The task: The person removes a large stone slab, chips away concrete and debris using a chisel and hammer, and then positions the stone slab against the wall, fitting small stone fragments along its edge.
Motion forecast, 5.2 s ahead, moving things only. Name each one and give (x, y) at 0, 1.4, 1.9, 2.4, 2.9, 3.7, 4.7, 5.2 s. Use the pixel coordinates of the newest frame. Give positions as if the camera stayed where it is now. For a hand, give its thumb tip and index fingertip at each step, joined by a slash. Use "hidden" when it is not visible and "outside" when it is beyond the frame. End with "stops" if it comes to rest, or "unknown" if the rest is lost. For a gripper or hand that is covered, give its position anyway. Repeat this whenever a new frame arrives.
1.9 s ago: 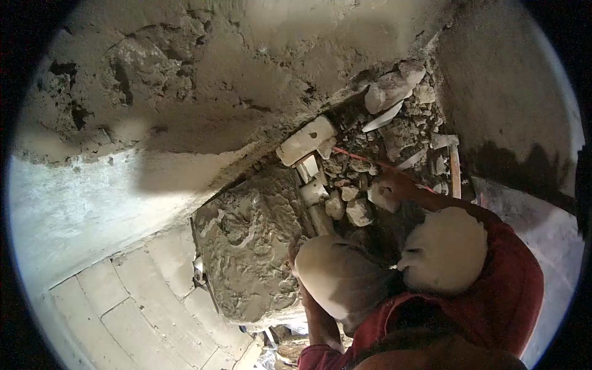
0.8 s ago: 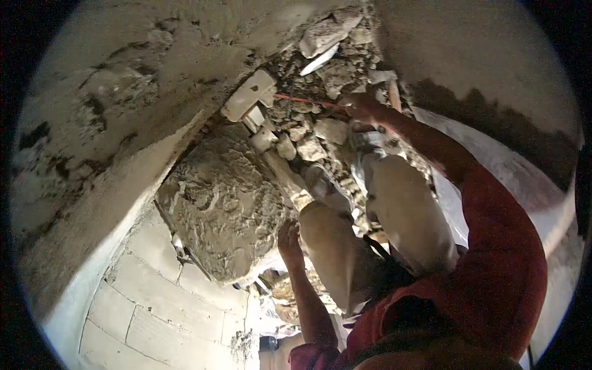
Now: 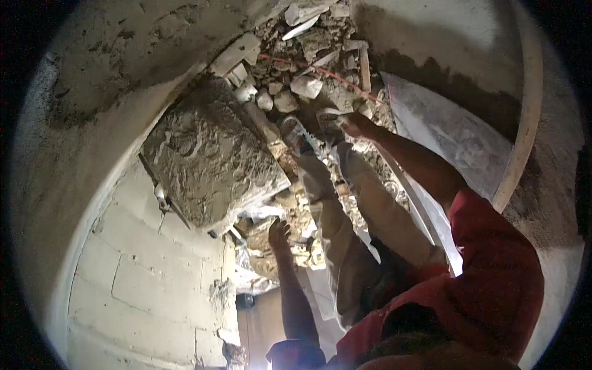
large grey stone slab with mortar backing: (211, 159) (211, 159) (212, 175) (214, 175) (216, 179) (232, 204) (244, 203) (245, 197)
left hand: (279, 225)/(279, 219) (205, 259)/(204, 253) (182, 219)/(178, 217) (173, 208)/(173, 207) (171, 219)/(172, 216) (195, 246)/(211, 232) (179, 225)/(193, 210) (179, 218)/(193, 206)
right hand: (339, 126)/(343, 123) (277, 164)/(284, 166) (276, 142)/(283, 142) (266, 140)/(268, 136) (272, 144)/(272, 142) (334, 159)/(329, 161) (313, 167)/(341, 139) (318, 150)/(344, 129)

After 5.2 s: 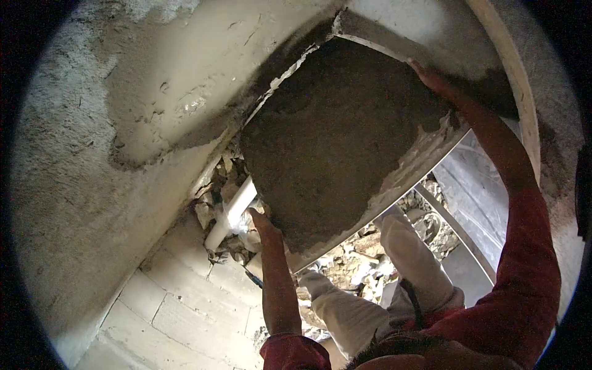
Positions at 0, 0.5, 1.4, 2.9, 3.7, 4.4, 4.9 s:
large grey stone slab with mortar backing: (344, 148) (340, 148) (328, 134) (266, 87) (239, 78) (231, 85) (225, 90)
left hand: (247, 210)/(264, 201) (261, 205)/(268, 204) (234, 205)/(242, 202) (195, 190)/(207, 179) (164, 169)/(174, 161) unknown
right hand: (407, 63)/(414, 68) (404, 61)/(414, 73) (408, 30)/(416, 24) outside outside unknown

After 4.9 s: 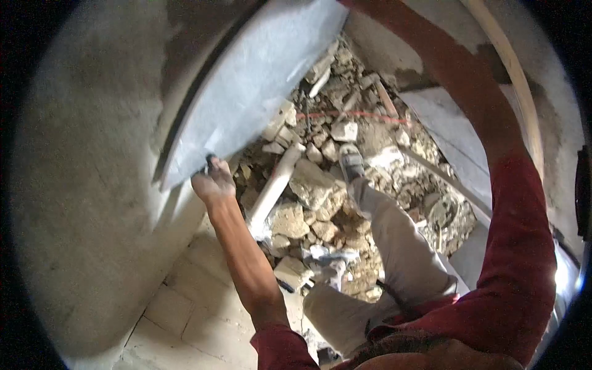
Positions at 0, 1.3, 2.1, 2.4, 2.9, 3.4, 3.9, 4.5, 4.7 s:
large grey stone slab with mortar backing: (252, 88) (262, 52) (298, 53) (309, 53) (297, 53) (302, 40) (310, 33) (306, 26) (306, 24)
left hand: (194, 158)/(202, 152) (209, 173)/(196, 174) (219, 182)/(203, 178) (238, 182)/(211, 184) (218, 181)/(198, 187) (217, 174)/(197, 168) (219, 161)/(197, 151) (190, 158)/(182, 152) (186, 156)/(179, 150)
right hand: outside (380, 3)/outside outside outside outside outside outside outside outside

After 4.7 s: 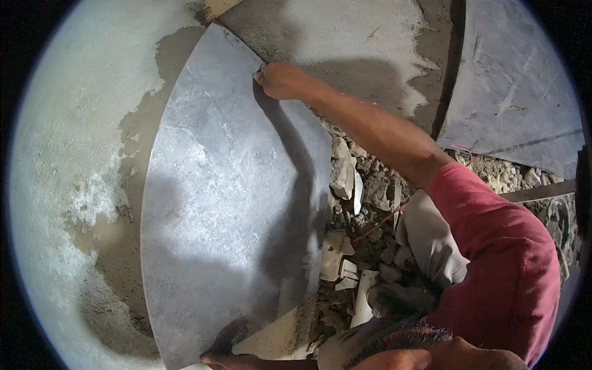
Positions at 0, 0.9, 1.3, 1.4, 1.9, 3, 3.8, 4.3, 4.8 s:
large grey stone slab with mortar backing: (233, 199) (246, 180) (246, 174) (249, 173) (229, 186) (228, 186) (224, 185) (225, 186) (234, 181)
hammer with wooden handle: hidden hidden hidden hidden (420, 157) (379, 176) (350, 170) (355, 169) (370, 167)
left hand: (200, 361)/(206, 348) (194, 353)/(207, 343) (194, 356)/(200, 346) (194, 357)/(200, 347) (197, 351)/(208, 348) (201, 352)/(203, 343) (201, 349)/(194, 340) (203, 349)/(199, 342) (192, 346)/(197, 334)
right hand: (256, 77)/(268, 80) (259, 110)/(262, 76) (280, 99)/(267, 78) (293, 102)/(281, 89) (403, 206)/(398, 201) (375, 171)/(375, 167) (350, 160)/(352, 163) (351, 163)/(351, 160) (361, 163)/(362, 158)

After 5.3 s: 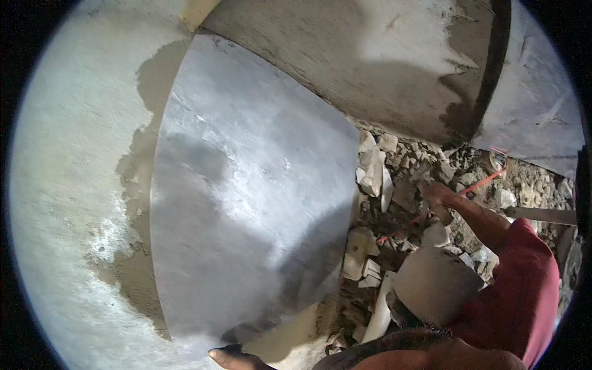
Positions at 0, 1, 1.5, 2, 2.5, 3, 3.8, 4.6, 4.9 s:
large grey stone slab with mortar backing: (250, 190) (247, 235) (245, 260) (257, 279) (268, 294) (273, 287) (262, 290) (249, 282) (239, 272)
small stone fragment: hidden (364, 185) (378, 207) (414, 271) (374, 244) (369, 249) (348, 248) (346, 243) (348, 242)
left hand: (211, 351)/(219, 335) (209, 349)/(215, 341) (210, 350)/(220, 344) (214, 347)/(219, 341) (220, 344)/(217, 340) (222, 343)/(220, 341) (215, 346)/(220, 339) (210, 351)/(220, 340) (213, 353)/(222, 344)
right hand: (423, 198)/(424, 196) (371, 186)/(368, 169) (373, 209)/(379, 207) (413, 271)/(406, 261) (374, 252)/(371, 234) (370, 258)/(371, 240) (357, 251)/(351, 240) (352, 252)/(343, 242) (352, 251)/(345, 241)

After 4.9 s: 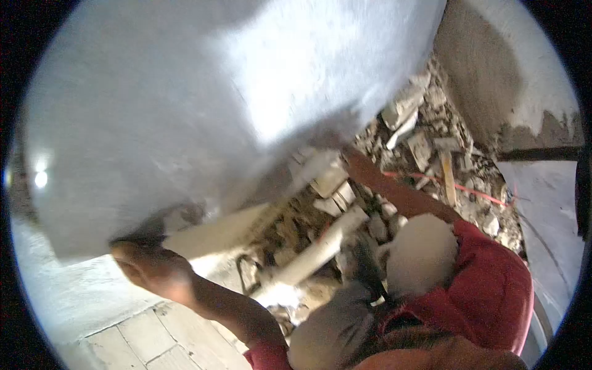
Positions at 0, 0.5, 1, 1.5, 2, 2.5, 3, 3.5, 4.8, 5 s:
large grey stone slab with mortar backing: (227, 102) (285, 31) (300, 23) (313, 22) (327, 16) (332, 6) (298, 29) (292, 33) (308, 27) (303, 28)
left hand: (120, 253)/(139, 233) (114, 256)/(118, 222) (114, 252)/(118, 223) (118, 250)/(119, 222) (121, 253)/(129, 232) (171, 234)/(172, 225) (190, 231)/(188, 218) (188, 230)/(190, 213) (190, 226)/(183, 215) (192, 224)/(186, 213)
right hand: (344, 164)/(343, 149) (344, 169)/(344, 161) (346, 167)/(347, 157) (358, 179)/(355, 174) (420, 129)/(417, 117) (461, 42)/(461, 40) (448, 22)/(449, 31) (446, 17)/(452, 24) (444, 22)/(446, 21) (435, 23)/(435, 21)

